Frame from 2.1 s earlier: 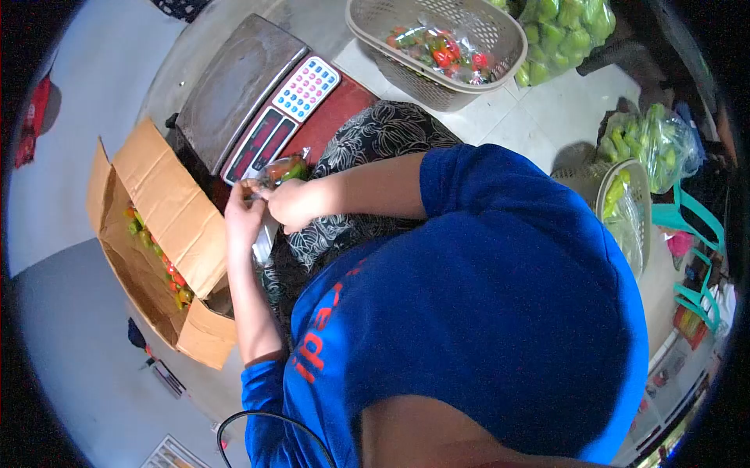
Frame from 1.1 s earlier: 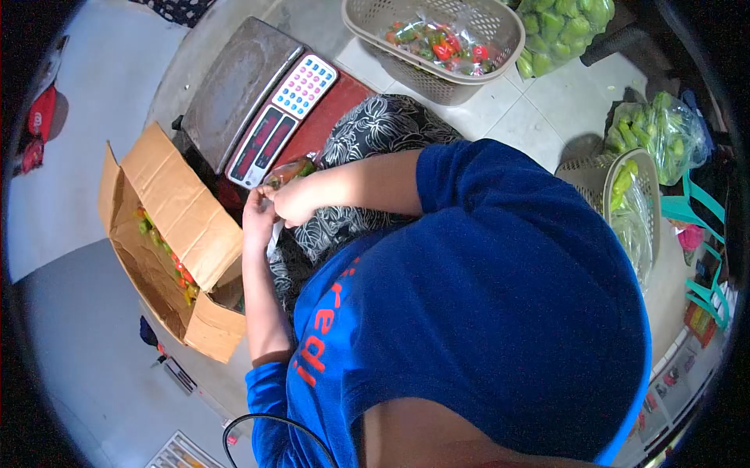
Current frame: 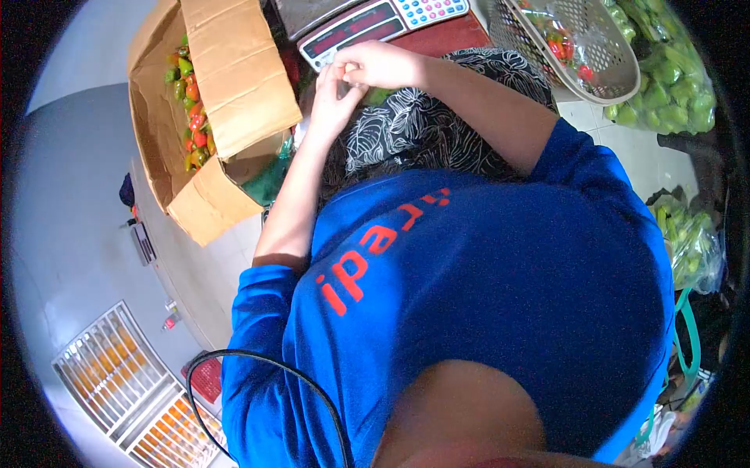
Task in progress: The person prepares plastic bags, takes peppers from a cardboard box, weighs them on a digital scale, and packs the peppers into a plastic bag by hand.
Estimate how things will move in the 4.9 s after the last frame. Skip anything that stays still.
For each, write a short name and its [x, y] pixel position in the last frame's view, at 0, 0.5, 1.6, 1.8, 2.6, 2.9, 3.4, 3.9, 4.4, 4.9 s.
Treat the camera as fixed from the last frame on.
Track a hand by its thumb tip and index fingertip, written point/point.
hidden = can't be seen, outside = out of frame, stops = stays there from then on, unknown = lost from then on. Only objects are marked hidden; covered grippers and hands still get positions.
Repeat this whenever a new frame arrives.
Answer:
small clear bag of peppers: [375, 94] [379, 75] [372, 69] [373, 70] [376, 72] [378, 73] [366, 38] [374, 113] [558, 7] [554, 35]
left hand: [358, 85]/[346, 64] [371, 81]/[367, 58] [372, 83]/[362, 55] [367, 70]/[359, 42] [366, 69]/[350, 45] [322, 33]/[327, 16] [271, 5]/outside outside [323, 56]/[327, 48] [361, 72]/[366, 65]
right hand: [348, 77]/[341, 77] [342, 117]/[336, 110] [335, 98]/[329, 80] [325, 109]/[336, 100] [322, 109]/[334, 104] outside [382, 3]/[353, 16] [360, 86]/[365, 66] outside outside

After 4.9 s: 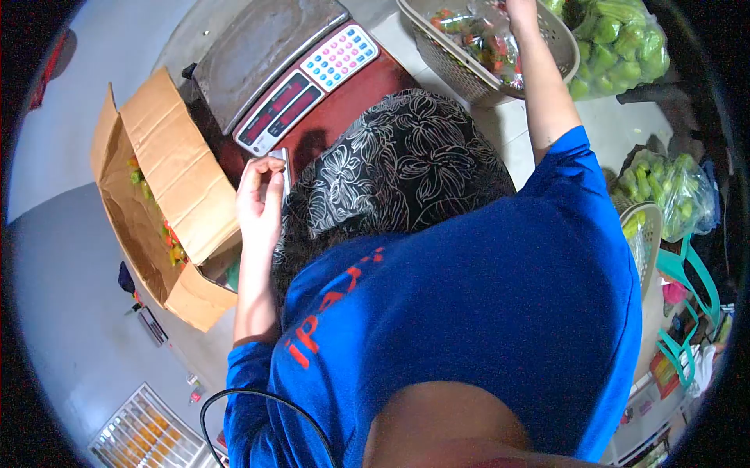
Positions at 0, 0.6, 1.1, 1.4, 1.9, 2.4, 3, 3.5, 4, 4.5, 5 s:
digital weighing scale: [281, 70] [281, 70] [281, 70] [281, 70] [281, 70] [281, 70] [281, 70] [273, 64] [278, 51] stops
left hand: [278, 175]/[280, 166] [292, 202]/[273, 186] [290, 315]/[290, 283] [476, 410]/[496, 379] [447, 456]/[488, 439] outside [278, 218]/[262, 206] [283, 221]/[280, 221] [282, 221]/[279, 219] [281, 221]/[279, 220] [280, 217]/[274, 214]
right hand: outside [297, 277]/[295, 266] [492, 417]/[429, 410] [217, 419]/[239, 358] [301, 308]/[309, 299] [331, 255]/[331, 251] [296, 215]/[302, 204] [280, 101]/[266, 68] [346, 17]/[355, 23] [368, 13]/[369, 21] [358, 7]/[348, 17]

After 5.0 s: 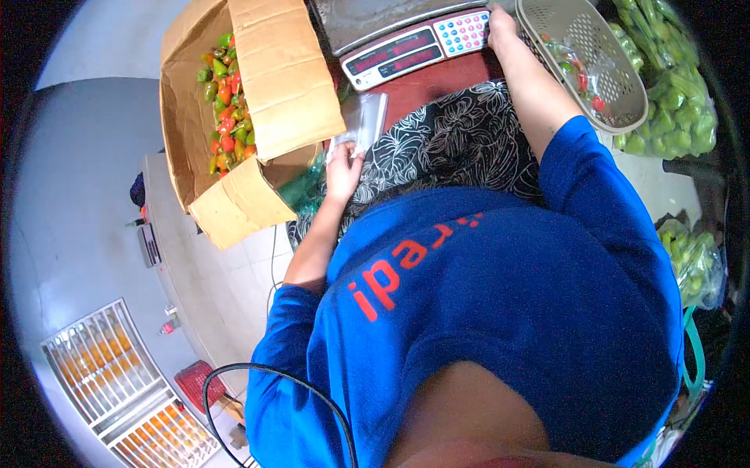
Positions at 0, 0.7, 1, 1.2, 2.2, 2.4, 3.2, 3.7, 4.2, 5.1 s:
empty clear plastic bag: hidden hidden hidden [365, 120] [389, 119] [410, 136] [410, 108] [403, 109] [391, 127] [418, 154]
left hand: [359, 152]/[352, 148] [361, 93]/[334, 77] [354, 147]/[344, 140] [353, 144]/[341, 131] [407, 158]/[408, 140] [433, 183]/[439, 166] [398, 161]/[389, 128] [357, 129]/[370, 124] [361, 119]/[344, 90] [412, 145]/[409, 112]
right hand: [492, 1]/[479, 5] outside outside [382, 69]/[378, 66] [386, 116]/[378, 119] [390, 88]/[383, 95] [414, 39]/[406, 45] [403, 45]/[395, 55] [389, 82]/[390, 95] [456, 38]/[457, 47]

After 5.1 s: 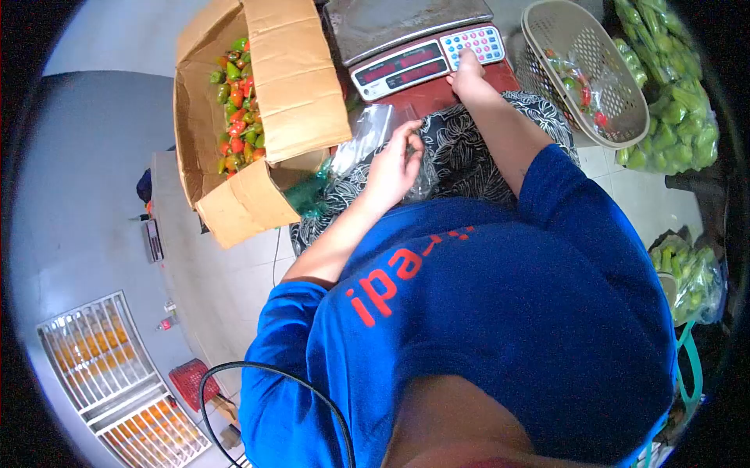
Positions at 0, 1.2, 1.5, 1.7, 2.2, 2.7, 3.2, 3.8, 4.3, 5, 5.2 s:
empty clear plastic bag: [420, 164] [413, 167] [419, 170] [414, 170] [412, 171] [387, 152] [390, 146] [378, 143] [372, 149] stops
left hand: [415, 154]/[412, 123] [410, 154]/[409, 127] [421, 154]/[423, 127] [412, 156]/[413, 130] [408, 153]/[407, 128] [370, 108]/[365, 100] [373, 93]/[355, 77] [377, 96]/[374, 110] [373, 107]/[363, 114] [360, 95]/[342, 82] [364, 93]/[345, 78]
right hand: [462, 52]/[463, 61] [483, 18]/[492, 30] [488, 30]/[494, 40] [488, 35]/[482, 43] [504, 16]/[491, 18] [506, 9]/[486, 13] [493, 2]/[476, 14] outside/[466, 15] [477, 6]/[471, 22] [477, 13]/[483, 30] [480, 11]/[479, 27]

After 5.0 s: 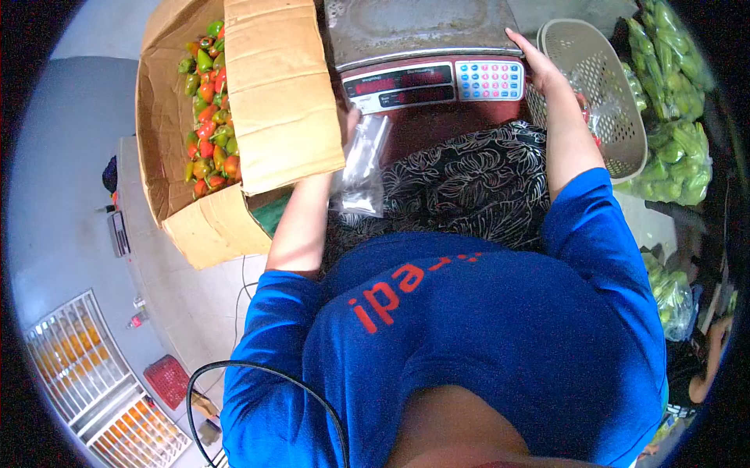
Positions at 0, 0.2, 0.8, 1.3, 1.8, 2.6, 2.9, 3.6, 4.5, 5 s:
empty clear plastic bag: [362, 166] [362, 166] [356, 165] [360, 164] [361, 166] [359, 170] [359, 164] [369, 168] [378, 174] [422, 235]
left hand: [354, 104]/[333, 87] [360, 105]/[339, 84] [365, 112]/[355, 121] [365, 108]/[356, 129] [367, 112]/[362, 131] [367, 117]/[362, 117] [367, 113]/[361, 104] [380, 117]/[379, 110] [377, 118]/[379, 119] [425, 236]/[439, 204]
right hand: [507, 29]/[503, 45] [509, 27]/[499, 41] [511, 20]/[494, 31] [511, 9]/[492, 14] [536, 21]/[521, 30] [518, 12]/[495, 25] [523, 14]/[498, 24] outside/[485, 7] outside [423, 227]/[404, 203]

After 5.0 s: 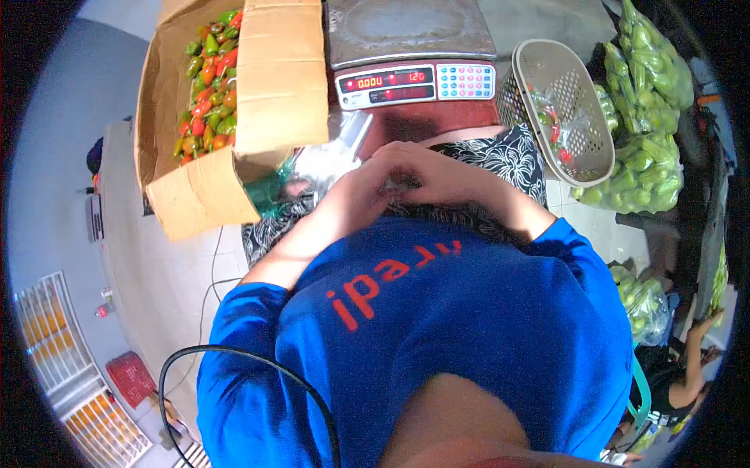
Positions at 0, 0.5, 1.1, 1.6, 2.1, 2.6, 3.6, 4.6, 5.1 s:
empty clear plastic bag: [393, 193] [384, 193] [393, 185] [378, 189] [382, 185] [378, 182] [377, 171] [381, 169] [375, 157]
left hand: [395, 195]/[409, 162] [354, 183]/[351, 154] [380, 181]/[382, 152] [370, 175]/[367, 153] [366, 173]/[370, 149] [362, 164]/[356, 143] [360, 164]/[351, 135] [357, 146]/[372, 133] [351, 137]/[365, 128]
right hand: [394, 186]/[378, 163] [410, 145]/[412, 156] [392, 168]/[400, 167] [386, 178]/[392, 176] [390, 178]/[392, 171] [397, 162]/[404, 162] [390, 180]/[397, 178] [394, 162]/[391, 160] [395, 160]/[393, 159]

